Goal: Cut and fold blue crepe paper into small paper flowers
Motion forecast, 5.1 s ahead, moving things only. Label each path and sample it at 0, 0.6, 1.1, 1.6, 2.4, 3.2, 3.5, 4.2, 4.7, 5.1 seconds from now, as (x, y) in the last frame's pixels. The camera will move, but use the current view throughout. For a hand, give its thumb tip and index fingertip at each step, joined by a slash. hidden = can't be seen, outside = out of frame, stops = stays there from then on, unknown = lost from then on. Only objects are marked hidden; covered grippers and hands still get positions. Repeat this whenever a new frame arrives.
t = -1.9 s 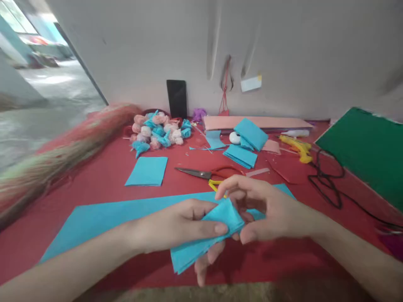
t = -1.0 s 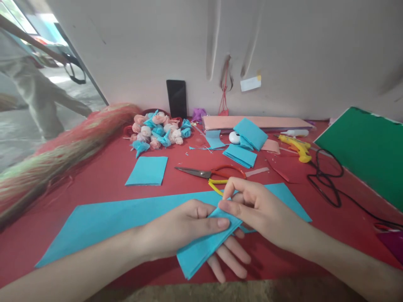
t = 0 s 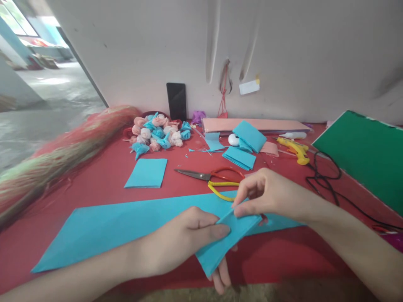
small folded blue crepe paper: (228, 237) (226, 225) (240, 214) (224, 249) (217, 216) (213, 211) (213, 208) (213, 205) (211, 211) (211, 213)
left hand: (232, 228)/(229, 269) (230, 219)/(220, 248) (214, 199)/(221, 213) (219, 255)/(235, 266) (216, 223)/(204, 236) (213, 211)/(201, 227) (213, 212)/(202, 226) (214, 208)/(208, 214) (216, 210)/(217, 212) (217, 212)/(216, 217)
right hand: (232, 219)/(235, 216) (225, 200)/(228, 208) (239, 182)/(240, 190) (222, 218)/(224, 223) (218, 209)/(210, 214) (217, 213)/(208, 215) (214, 214)/(202, 206) (225, 205)/(209, 196) (223, 212)/(209, 212) (224, 212)/(207, 210)

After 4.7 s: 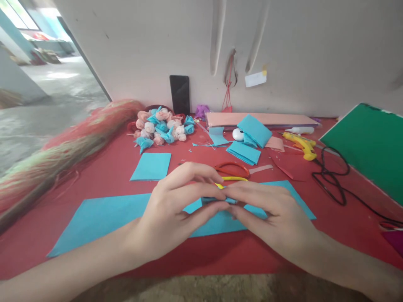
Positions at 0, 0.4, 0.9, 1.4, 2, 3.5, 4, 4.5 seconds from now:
small folded blue crepe paper: (219, 200) (219, 203) (228, 202) (226, 199) (224, 205) (224, 190) (225, 194) (220, 187)
left hand: (225, 200)/(225, 201) (225, 201)/(224, 205) (230, 216)/(228, 197) (218, 201)/(224, 200) (226, 208)/(230, 208) (234, 192)/(227, 182) (220, 182)/(228, 181) (233, 194)/(227, 179)
right hand: (231, 202)/(217, 202) (232, 202)/(215, 199) (247, 201)/(228, 200) (248, 196)/(225, 193) (232, 204)/(229, 211) (238, 264)/(225, 251) (230, 186)/(233, 197) (224, 188)/(229, 191)

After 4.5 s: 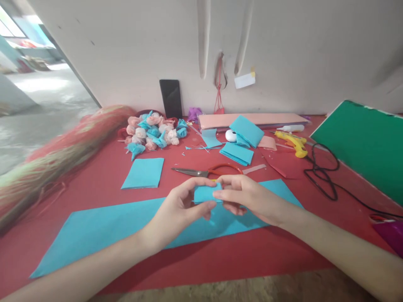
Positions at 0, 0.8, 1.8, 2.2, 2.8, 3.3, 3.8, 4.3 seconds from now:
small folded blue crepe paper: (207, 194) (205, 192) (189, 119) (198, 124) (206, 133) (209, 133) (211, 130) (203, 121)
scissors with red and yellow handles: (209, 174) (212, 175) (237, 181) (234, 186) (235, 188) (237, 183) (237, 186) (234, 189)
left hand: (219, 201)/(214, 185) (208, 191)/(208, 180) (192, 120)/(186, 128) (200, 124)/(187, 143) (210, 133)/(197, 147) (202, 132)/(200, 146) (210, 136)/(204, 163) (202, 131)/(206, 158)
right hand: (210, 196)/(217, 197) (230, 184)/(213, 171) (231, 198)/(221, 184) (230, 204)/(220, 194) (227, 198)/(218, 184) (228, 193)/(225, 190) (227, 204)/(223, 193) (228, 210)/(216, 193)

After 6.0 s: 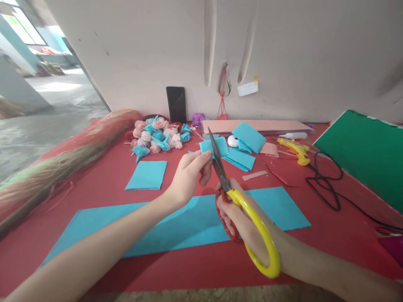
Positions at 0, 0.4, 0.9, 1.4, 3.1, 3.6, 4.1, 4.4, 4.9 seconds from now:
small folded blue crepe paper: (213, 148) (214, 152) (214, 152) (214, 162) (207, 135) (209, 137) (211, 138) (210, 137) (204, 140)
scissors with red and yellow handles: (230, 194) (233, 193) (232, 191) (231, 189) hidden hidden (249, 198) (249, 195) (245, 193)
left hand: (211, 153)/(205, 173) (214, 156)/(207, 177) (211, 150)/(207, 170) (216, 159)/(211, 178) (212, 135)/(211, 175) (214, 137)/(213, 174) (218, 141)/(221, 176) (217, 139)/(222, 174) (209, 142)/(201, 178)
right hand: (218, 198)/(219, 203) (221, 188)/(221, 200) unknown

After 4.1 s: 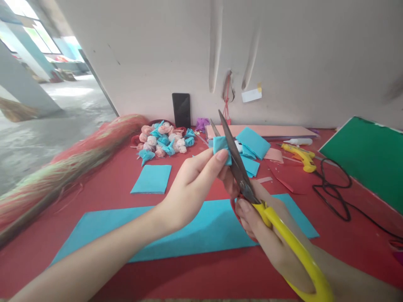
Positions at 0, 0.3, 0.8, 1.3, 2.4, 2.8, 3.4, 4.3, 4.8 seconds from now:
small folded blue crepe paper: (221, 148) (220, 147) (214, 149) (217, 153) (210, 169) (211, 169) (204, 171) (211, 182) (225, 190)
scissors with red and yellow handles: (257, 206) (257, 204) (252, 201) (251, 200) (242, 197) (240, 197) (236, 198) (239, 180) (239, 178)
left hand: (227, 152)/(230, 185) (227, 149)/(231, 183) (218, 151)/(210, 186) (223, 157)/(214, 189) (218, 171)/(193, 184) (219, 171)/(195, 183) (207, 175)/(181, 177) (212, 187)/(190, 187) (216, 197)/(206, 206)

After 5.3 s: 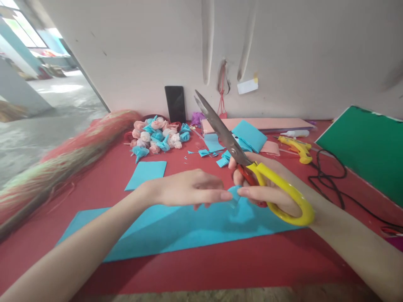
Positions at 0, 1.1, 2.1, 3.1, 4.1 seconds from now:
small folded blue crepe paper: (234, 193) (236, 176) (198, 137) (226, 154) (208, 148)
scissors with red and yellow handles: (250, 167) (264, 155) (250, 168) (283, 162) (247, 194)
left hand: (233, 200)/(215, 208) (241, 186)/(235, 202) (208, 142)/(203, 169) (230, 165)/(215, 197) (216, 152)/(201, 184)
right hand: (233, 187)/(230, 170) (238, 175)/(242, 153) (227, 186)/(221, 193) (240, 181)/(237, 155) (224, 195)/(223, 198)

